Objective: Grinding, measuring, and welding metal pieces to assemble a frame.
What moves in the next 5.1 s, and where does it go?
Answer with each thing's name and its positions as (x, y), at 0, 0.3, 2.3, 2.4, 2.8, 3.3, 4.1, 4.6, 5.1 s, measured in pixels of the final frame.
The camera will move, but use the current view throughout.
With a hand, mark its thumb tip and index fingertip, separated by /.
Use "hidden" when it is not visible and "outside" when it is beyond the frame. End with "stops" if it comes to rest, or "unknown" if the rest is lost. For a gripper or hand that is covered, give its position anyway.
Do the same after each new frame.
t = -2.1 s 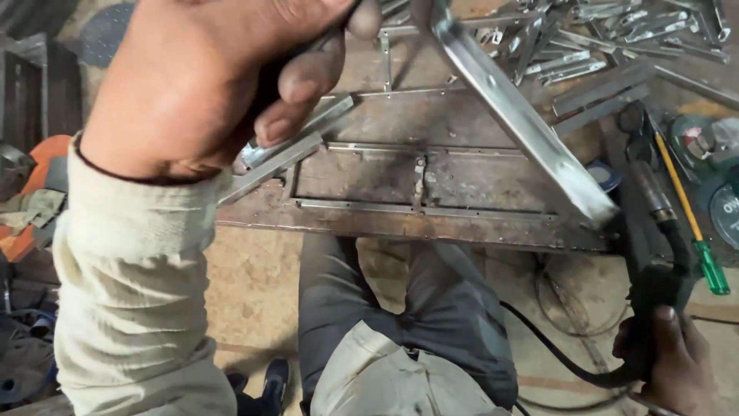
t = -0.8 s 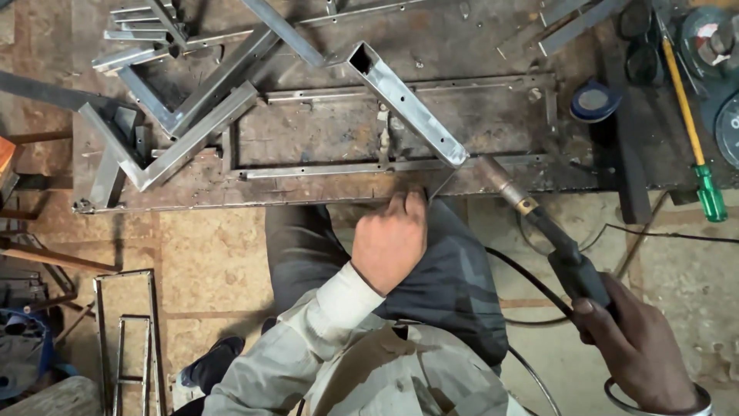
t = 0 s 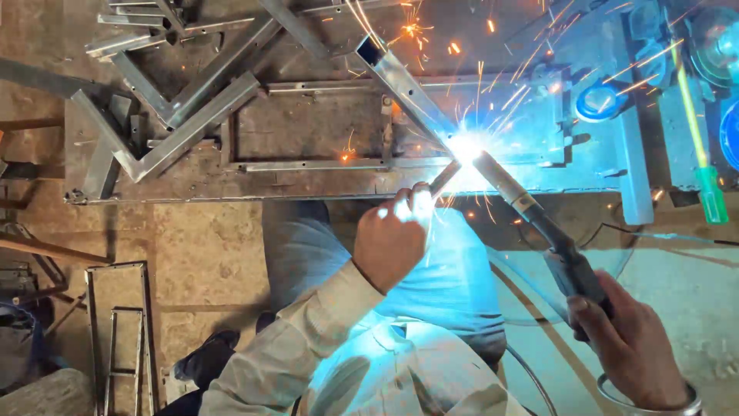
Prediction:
MIG welding torch: (562, 252) (560, 255) (657, 297) (654, 294) (653, 257) (639, 247) (651, 248) hidden hidden
square-tube bracket with flat strip: (413, 98) (416, 96) hidden hidden outside outside outside hidden hidden
right hand: (574, 298)/(578, 302) (574, 299)/(575, 298) (656, 317)/(636, 323) (655, 314)/(637, 318) (650, 277)/(628, 289) (632, 268)/(615, 273) (642, 260)/(626, 266) (683, 202)/(677, 197) unknown

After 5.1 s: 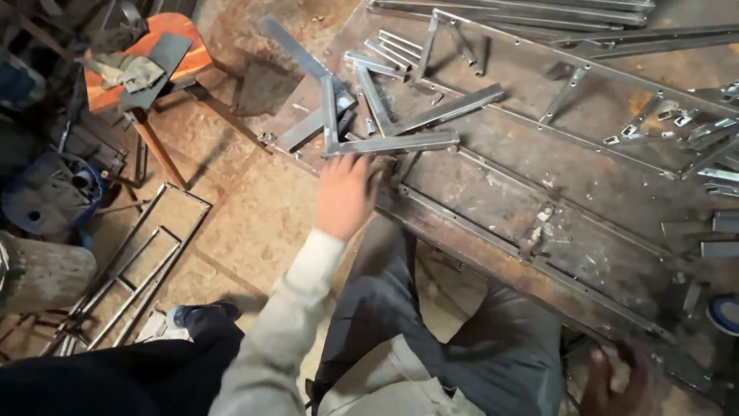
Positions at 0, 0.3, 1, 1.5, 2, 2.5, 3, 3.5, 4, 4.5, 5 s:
L-shaped square steel tube: (390, 143) (395, 141) (475, 158) (466, 167) (461, 166) (455, 158) stops
flat steel strip: outside outside outside outside outside outside outside (522, 250) (545, 284) (553, 287) (543, 287)
left hand: (376, 175)/(367, 157) (360, 159)/(361, 141) (467, 186)/(467, 153) (456, 197)/(457, 162) (432, 192)/(428, 147) (364, 205)/(365, 190) (398, 219)/(401, 208) (493, 264)/(496, 235) (465, 271)/(461, 276) (470, 265)/(473, 278) (458, 264)/(460, 267)

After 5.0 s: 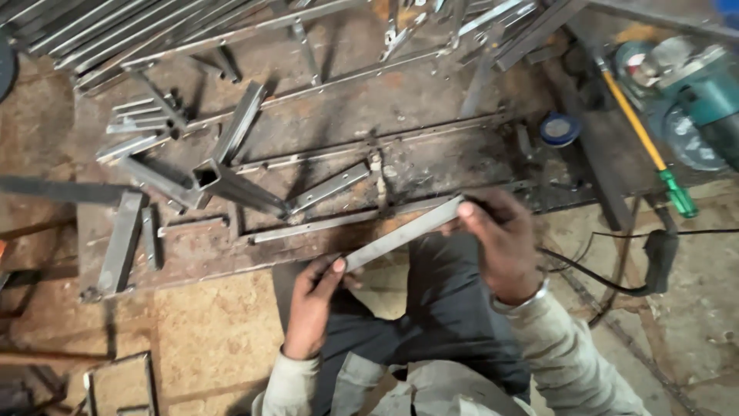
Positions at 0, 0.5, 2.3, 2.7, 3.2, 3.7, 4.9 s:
L-shaped square steel tube: (246, 193) (246, 193) (246, 193) (259, 209) (255, 242) (241, 258) (241, 258)
flat steel strip: (404, 233) (422, 244) hidden outside (42, 351) (92, 329) (95, 322)
left hand: (337, 267)/(346, 262) (372, 276)/(352, 245) unknown
right hand: (466, 209)/(461, 205) (410, 239)/(408, 239) (395, 191)/(394, 171) (326, 200)/(315, 169) (263, 227)/(237, 185) (261, 227)/(242, 201) (261, 230)/(242, 200)

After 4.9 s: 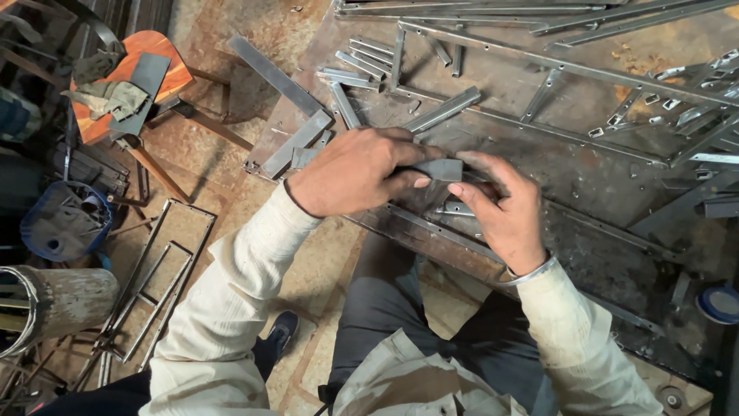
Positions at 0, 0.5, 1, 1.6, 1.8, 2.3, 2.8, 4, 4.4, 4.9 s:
flat steel strip: (379, 164) (379, 162) (377, 159) (376, 156) (377, 156) (377, 155) (382, 156) (430, 123) (386, 129) (390, 129)
left hand: (424, 185)/(438, 155) (428, 185)/(438, 154) (437, 180)/(438, 151) (436, 179)/(438, 149) (436, 179)/(441, 149) (436, 178)/(438, 148) (440, 180)/(442, 149) (473, 163)/(476, 128) (455, 153)/(453, 120) (455, 154)/(455, 123)
right hand: (454, 188)/(462, 156) (454, 184)/(460, 156) (453, 182)/(467, 153) (453, 176)/(465, 157) (453, 175)/(465, 157) (452, 175)/(468, 146) (453, 176)/(466, 151) (673, 364)/(694, 373) (706, 348)/(708, 346) (597, 329)/(580, 324)

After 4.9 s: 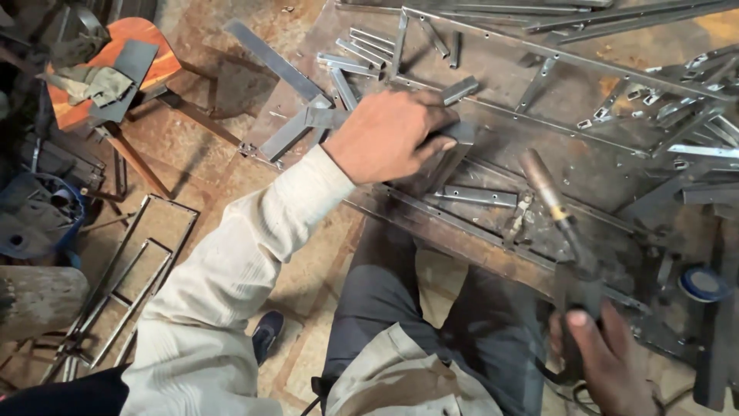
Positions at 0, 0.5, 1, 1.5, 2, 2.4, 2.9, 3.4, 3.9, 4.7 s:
MIG welding torch: (581, 272) (529, 271) (513, 262) (512, 261) (509, 263) (534, 264) (484, 259) (479, 259) (487, 263) (592, 299)
L-shaped square steel tube: (448, 165) (448, 165) (448, 165) (448, 165) (448, 165) (430, 159) (394, 155) (380, 158) (392, 162) (514, 123)
flat steel strip: (390, 125) (385, 130) (386, 129) (389, 129) (388, 134) (385, 128) (371, 124) (365, 124) (373, 129) (397, 138)
left hand: (448, 146)/(447, 120) (443, 150)/(444, 123) (443, 151)/(441, 127) (444, 151)/(445, 127) (443, 152)/(449, 127) (437, 150)/(437, 122) (385, 142)/(379, 116) (372, 142)/(385, 115) (388, 144)/(387, 120) (403, 164)/(365, 135)
right hand: (579, 314)/(565, 313) (523, 311)/(529, 303) (507, 304)/(519, 299) (506, 304)/(516, 289) (505, 305)/(515, 288) (525, 302)/(520, 284) (480, 304)/(501, 273) (474, 304)/(499, 276) (484, 303)/(511, 273) (580, 329)/(586, 313)

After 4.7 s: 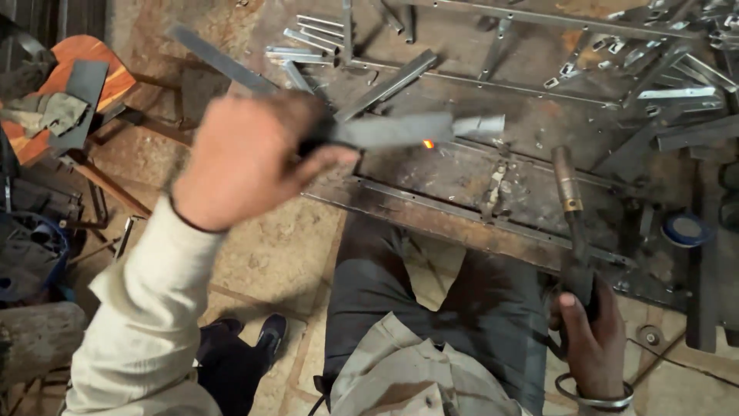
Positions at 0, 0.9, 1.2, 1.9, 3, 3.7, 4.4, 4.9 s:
MIG welding torch: (578, 260) (525, 301) (521, 298) (521, 300) (509, 299) (522, 301) outside outside
L-shaped square steel tube: (456, 127) (426, 166) (427, 167) (432, 163) (427, 170) (431, 169) (445, 150) (445, 168)
flat steel strip: (346, 135) (388, 227) (388, 227) (390, 228) (391, 231) (392, 230) (399, 222) (417, 248)
left hand: (357, 164)/(312, 137) (373, 233)/(371, 230) (371, 233)/(371, 229) (371, 238)/(376, 222) (372, 236)/(372, 233) (374, 238)/(376, 230) (389, 232)/(387, 219) (407, 262)/(400, 255)
right hand: (567, 293)/(574, 274) (533, 327)/(545, 336) (531, 328)/(542, 334) (528, 328)/(531, 321) (519, 328)/(525, 322) (529, 329)/(535, 317) outside outside

